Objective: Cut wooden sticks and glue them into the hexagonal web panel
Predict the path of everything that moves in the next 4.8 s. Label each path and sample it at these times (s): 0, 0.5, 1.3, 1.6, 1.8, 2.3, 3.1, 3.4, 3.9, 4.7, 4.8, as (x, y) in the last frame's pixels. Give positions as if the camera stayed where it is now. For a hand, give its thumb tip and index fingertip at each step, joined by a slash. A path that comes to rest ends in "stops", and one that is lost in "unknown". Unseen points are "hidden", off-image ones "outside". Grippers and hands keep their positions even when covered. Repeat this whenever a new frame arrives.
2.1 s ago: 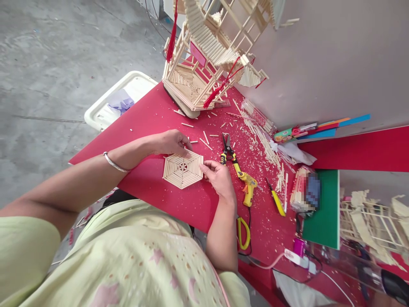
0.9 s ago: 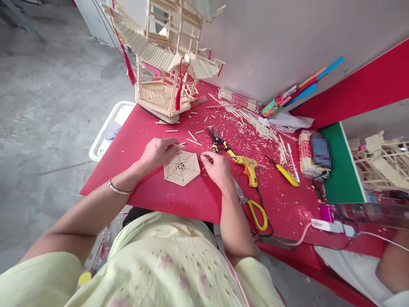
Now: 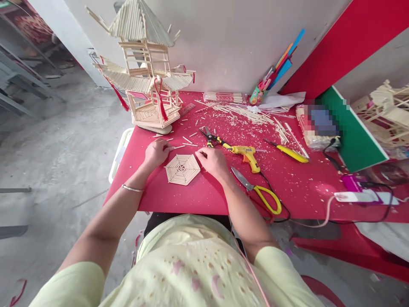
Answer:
short wooden stick: (177, 148) (184, 149) (183, 150) (184, 149) (183, 142) (189, 145) hidden hidden hidden hidden hidden
left hand: (172, 148)/(170, 150) (179, 151)/(179, 150) (179, 149)/(179, 152) (179, 150)/(179, 151) (177, 142)/(175, 142) (180, 138)/(185, 134) (193, 131)/(188, 137) (192, 130)/(191, 133) (190, 135)/(189, 137) (197, 129)/(196, 129) (196, 128)/(195, 129)
right hand: (198, 152)/(198, 156) (198, 151)/(198, 154) (195, 151)/(193, 151) (194, 151)/(192, 151) (194, 148)/(194, 144) (198, 149)/(196, 147) (257, 120)/(253, 122) (256, 120)/(256, 118) (257, 123)/(258, 118) (240, 126)/(240, 124) (235, 129)/(235, 127)

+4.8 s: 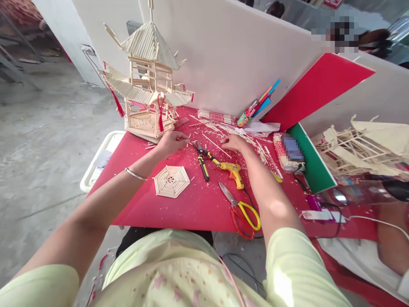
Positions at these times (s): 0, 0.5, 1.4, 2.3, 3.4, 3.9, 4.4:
long wooden stick: (216, 145) (195, 127) (155, 163) stops
left hand: (190, 142)/(188, 142) (193, 135)/(193, 136) (160, 161)/(162, 163) stops
right hand: (224, 146)/(224, 145) (203, 143)/(199, 141) (187, 169)/(185, 162) (186, 168)/(182, 161) stops

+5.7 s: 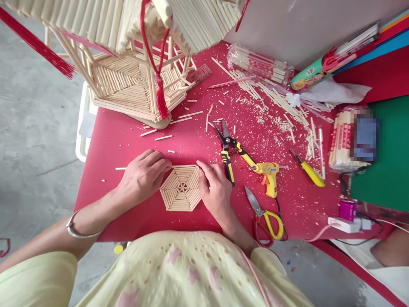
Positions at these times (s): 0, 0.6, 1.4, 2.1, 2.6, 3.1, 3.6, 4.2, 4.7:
long wooden stick: (158, 166) (158, 167) (155, 166) (219, 222) (231, 253) (229, 244) (225, 235) (221, 224) (225, 235)
scissors with yellow and red handles: (264, 216) (264, 216) (264, 216) (255, 210) (234, 226) (219, 223) (216, 218) (213, 209) (209, 206)
left hand: (167, 167)/(170, 170) (168, 168)/(170, 170) (165, 166)/(167, 167) (225, 233)/(220, 213) (242, 268)/(238, 230) (228, 267)/(227, 235) unknown
right hand: (203, 173)/(197, 161) (203, 174)/(196, 162) (204, 179)/(203, 164) (269, 235)/(272, 216) (235, 256)/(258, 230) (223, 251)/(235, 229) (220, 246)/(229, 222) (220, 235)/(225, 213) (217, 233)/(218, 212)

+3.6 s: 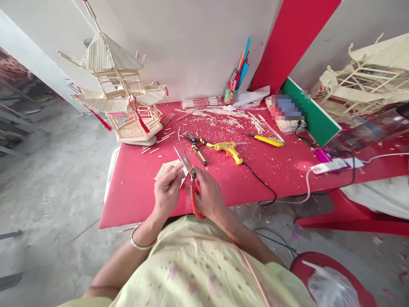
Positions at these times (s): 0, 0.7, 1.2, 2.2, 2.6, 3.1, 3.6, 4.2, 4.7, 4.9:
long wooden stick: (179, 161) (178, 160) (180, 162) (150, 164) stops
scissors with yellow and red handles: (192, 179) (190, 176) (190, 178) (231, 178) stops
right hand: (191, 185)/(192, 168) (190, 180)/(189, 165) (190, 181)/(187, 169) (205, 168)/(200, 163) (182, 158)/(172, 151) (182, 160)/(173, 156) stops

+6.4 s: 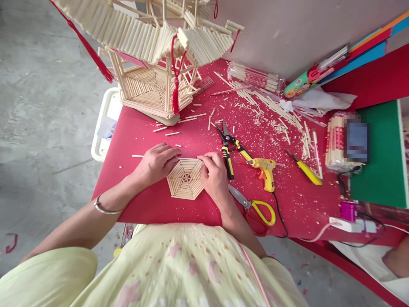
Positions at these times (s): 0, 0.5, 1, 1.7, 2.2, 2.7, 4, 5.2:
long wooden stick: (167, 158) (165, 155) (170, 153) (172, 152) (201, 147) (195, 147) (208, 152) (204, 160)
black and yellow cutting snips: (228, 142) (228, 142) (233, 141) (236, 146) (236, 146) (231, 141) (219, 192) (215, 183)
yellow hot glue gun: (266, 169) (266, 169) (266, 169) (274, 175) (284, 182) stops
left hand: (177, 158)/(182, 155) (172, 154)/(176, 149) (172, 155)/(171, 145) (172, 156)/(170, 147) (201, 154)/(194, 144) (197, 152)/(188, 141) (210, 158)/(201, 142) (203, 163)/(197, 164)
right hand: (207, 166)/(197, 158) (219, 172)/(219, 161) (220, 159)/(226, 149) (279, 190)/(282, 185) (151, 230)/(154, 227) (215, 161)/(243, 144) (205, 215)/(213, 179) (204, 207)/(213, 171)

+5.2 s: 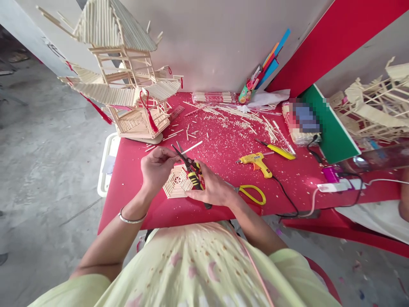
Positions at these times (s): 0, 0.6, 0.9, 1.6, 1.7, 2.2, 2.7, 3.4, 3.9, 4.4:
long wooden stick: (179, 154) (180, 154) (180, 154) (182, 157) (182, 157) (182, 160) (181, 166) (179, 159) (178, 143) (176, 140)
black and yellow cutting snips: (192, 170) (193, 169) (194, 170) (194, 170) (193, 170) (193, 173) (193, 177) (196, 172) (201, 167) (198, 183)
left hand: (179, 157)/(175, 158) (178, 157)/(181, 157) (179, 157)/(181, 158) (181, 159)/(184, 161) (180, 159)/(183, 162) (181, 162)/(181, 167) (183, 168)/(182, 173) (183, 162)/(181, 166) (188, 143)/(184, 137) (196, 158)/(197, 159)
right hand: (190, 193)/(192, 164) (196, 191)/(192, 167) (195, 190)/(191, 167) (195, 192)/(194, 174) (194, 193)/(193, 173) (195, 195)/(193, 173) (197, 197)/(193, 167) (198, 193)/(196, 169) (208, 189)/(191, 177) (213, 209)/(192, 199)

